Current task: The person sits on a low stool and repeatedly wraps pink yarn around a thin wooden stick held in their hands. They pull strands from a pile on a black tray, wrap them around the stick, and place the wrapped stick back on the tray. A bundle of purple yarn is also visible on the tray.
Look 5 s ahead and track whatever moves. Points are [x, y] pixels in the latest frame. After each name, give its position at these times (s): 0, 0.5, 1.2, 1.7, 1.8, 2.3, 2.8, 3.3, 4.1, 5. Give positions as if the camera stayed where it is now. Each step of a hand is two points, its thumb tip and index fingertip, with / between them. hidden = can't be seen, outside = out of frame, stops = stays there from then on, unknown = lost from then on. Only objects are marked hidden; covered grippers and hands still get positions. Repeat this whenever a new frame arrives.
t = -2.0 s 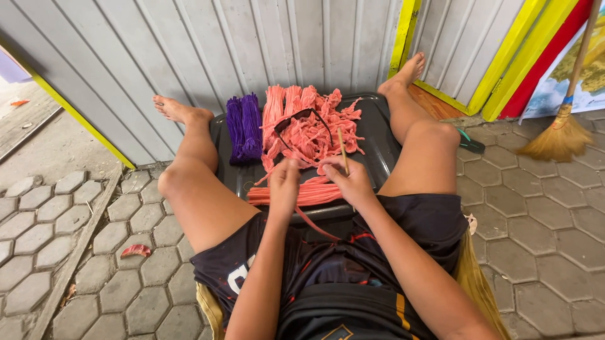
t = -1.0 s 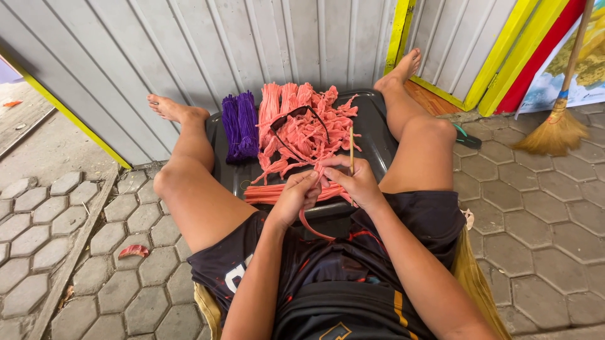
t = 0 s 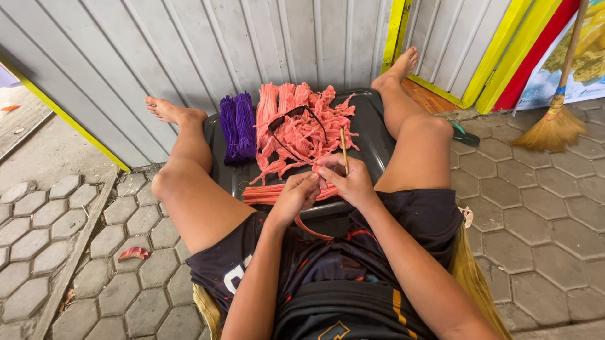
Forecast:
thin wooden stick: [346, 167] [343, 167] [309, 188] [331, 185] [330, 181] [328, 174] [338, 173] [339, 171] [340, 174] [308, 181]
pink pipe cleaner: [299, 217] [301, 221] [251, 186] [240, 192] [242, 195] [304, 208] [303, 206] [315, 186] [304, 210] [292, 179]
left hand: [316, 172]/[320, 186] [316, 173]/[320, 181] [200, 173]/[208, 169] [184, 183]/[193, 178] [196, 174]/[208, 170] [310, 170]/[317, 179] [307, 169]/[313, 178] [314, 174]/[319, 184] [320, 180]/[319, 197] [270, 161]/[283, 164]
right hand: [317, 170]/[316, 163] [319, 168]/[317, 164] [306, 189]/[311, 202] [318, 191]/[318, 199] [317, 189]/[320, 200] [317, 178]/[319, 189] [317, 178]/[315, 174] [324, 176]/[322, 177] [322, 176]/[318, 178] [308, 185]/[310, 190]

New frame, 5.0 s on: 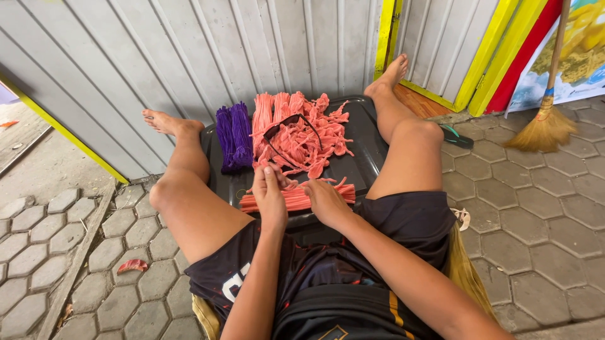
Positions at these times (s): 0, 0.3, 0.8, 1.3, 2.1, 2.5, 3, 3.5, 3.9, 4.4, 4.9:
thin wooden stick: [304, 186] [298, 180] [318, 189] [312, 182] [322, 174] [321, 173] [323, 171] [331, 173] [325, 175] [327, 172] [302, 180]
pink pipe cleaner: [288, 184] [281, 183] [268, 182] [279, 188] [310, 181] [314, 180] [316, 179] [311, 182] [310, 189] [312, 188] [285, 175]
left hand: [266, 167]/[279, 170] [301, 178]/[312, 185] [233, 173]/[241, 178] [243, 176]/[248, 177] [305, 177]/[315, 186] [308, 177]/[318, 186] [314, 178]/[320, 190] [306, 177]/[314, 188] [309, 181]/[311, 194] [312, 182]/[316, 193] [271, 167]/[277, 165]
right hand: [304, 189]/[307, 194] [299, 185]/[299, 187] [307, 194]/[309, 201] [302, 193]/[302, 190] [314, 174]/[317, 181] [316, 171]/[319, 177] [317, 171]/[320, 177] [309, 176]/[309, 177] [311, 178]/[305, 174] [309, 178]/[305, 178] [306, 183]/[305, 182]

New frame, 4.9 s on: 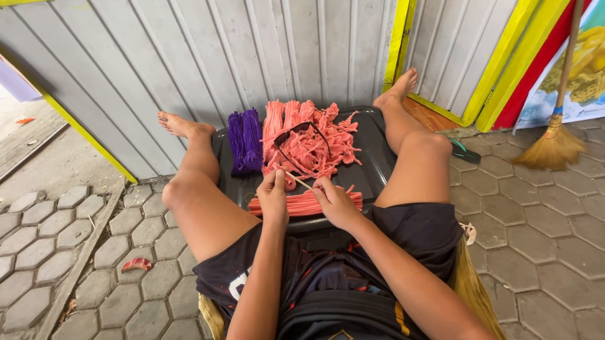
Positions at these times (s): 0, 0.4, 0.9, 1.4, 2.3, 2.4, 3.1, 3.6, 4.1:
thin wooden stick: [310, 187] [313, 190] [311, 185] [304, 184] [317, 185] [318, 185] [328, 180] [335, 176] [322, 175]
pink pipe cleaner: [294, 181] [299, 183] [308, 183] [307, 183] [306, 176] hidden hidden hidden hidden
pink pipe cleaner: hidden hidden hidden hidden hidden hidden [386, 157] [345, 163] [330, 202]
left hand: [280, 173]/[287, 172] [289, 171]/[294, 179] [308, 177]/[312, 180] [309, 176]/[311, 182] [310, 210]/[308, 214] [309, 208]/[307, 211] [305, 199]/[304, 200] [306, 184]/[304, 177] [298, 182]/[298, 179]
right hand: [315, 191]/[313, 190] [314, 191]/[314, 190] [309, 187]/[309, 189] [307, 184]/[305, 188] [316, 192]/[319, 191] [333, 172]/[334, 174] [387, 155]/[395, 150] [325, 182]/[325, 182] [323, 184]/[321, 177]

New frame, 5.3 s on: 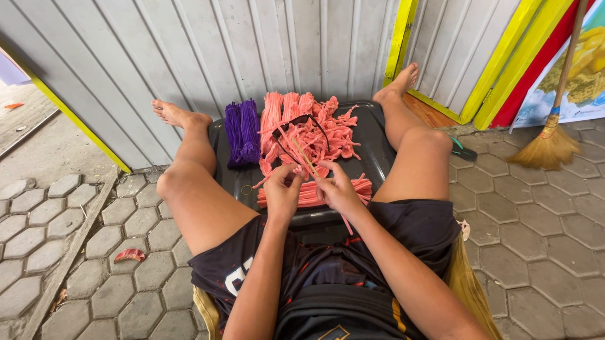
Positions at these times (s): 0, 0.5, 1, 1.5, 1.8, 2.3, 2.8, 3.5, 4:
thin wooden stick: [313, 171] [323, 163] [320, 168] [313, 170] [308, 178] [318, 167] [359, 172] stops
pink pipe cleaner: [319, 181] [319, 177] [315, 174] [312, 178] [311, 181] [287, 166] [295, 173] [323, 210] [326, 221]
left hand: [303, 174]/[303, 171] [314, 180]/[318, 175] [313, 177]/[319, 182] [316, 184]/[323, 188] [314, 185]/[324, 188] [290, 169]/[295, 169] [292, 172]/[302, 170] [315, 191]/[315, 202] [324, 197]/[318, 210]
right hand: [317, 177]/[318, 163] [322, 171]/[318, 170] [317, 174]/[312, 173] [313, 179]/[312, 176] [314, 181]/[313, 181] [320, 179]/[318, 172] [342, 163]/[340, 158] [348, 156]/[345, 148] [339, 161]/[336, 153]

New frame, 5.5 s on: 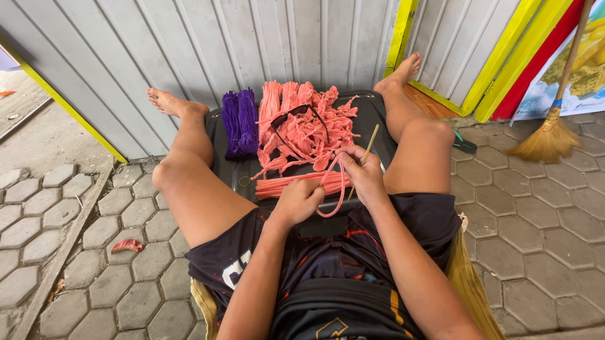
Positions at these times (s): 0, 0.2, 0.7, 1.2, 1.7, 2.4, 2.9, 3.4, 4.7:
thin wooden stick: [364, 161] [366, 161] [375, 159] [367, 153] [368, 150] [313, 188] [322, 190] [331, 188] [319, 176]
pink pipe cleaner: [326, 215] [332, 193] [333, 177] [336, 172] [333, 165] [308, 166] [301, 182] [306, 171] [304, 166]
left hand: [325, 190]/[317, 203] [336, 198]/[325, 194] [331, 189]/[318, 184] [326, 186]/[319, 196] [314, 182]/[317, 186] [305, 183]/[308, 181] [303, 188]/[301, 199] [298, 177]/[302, 176] [300, 176]/[305, 172]
right hand: [340, 153]/[335, 149] [347, 150]/[343, 148] [361, 144]/[357, 144] [361, 146]/[358, 148] [367, 137]/[363, 139] [313, 181]/[303, 171] [305, 190]/[314, 188] [305, 175]/[314, 177] [312, 175]/[313, 178]

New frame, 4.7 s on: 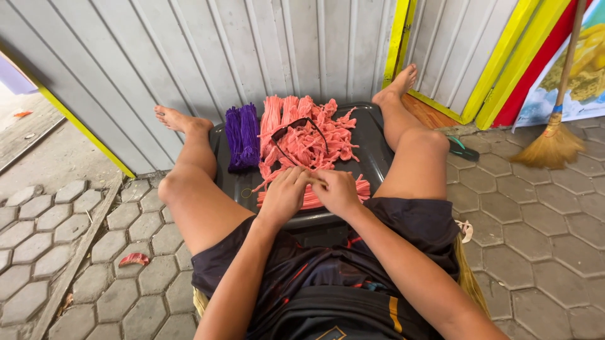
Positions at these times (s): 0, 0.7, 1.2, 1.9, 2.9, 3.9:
thin wooden stick: [323, 183] [317, 186] [328, 179] [320, 184] [314, 217] [322, 177]
pink pipe cleaner: [308, 174] [305, 171] [304, 172] [305, 175] [233, 169] [276, 163]
left hand: [304, 184]/[309, 179] [307, 185]/[305, 188] [301, 186]/[302, 185] [299, 188]/[300, 185] [240, 165]/[239, 166] [279, 165]/[281, 166]
right hand: [316, 182]/[317, 185] [311, 186]/[316, 192] [315, 187]/[314, 186] [312, 182]/[313, 175] [298, 207]/[297, 213] [323, 181]/[320, 196]

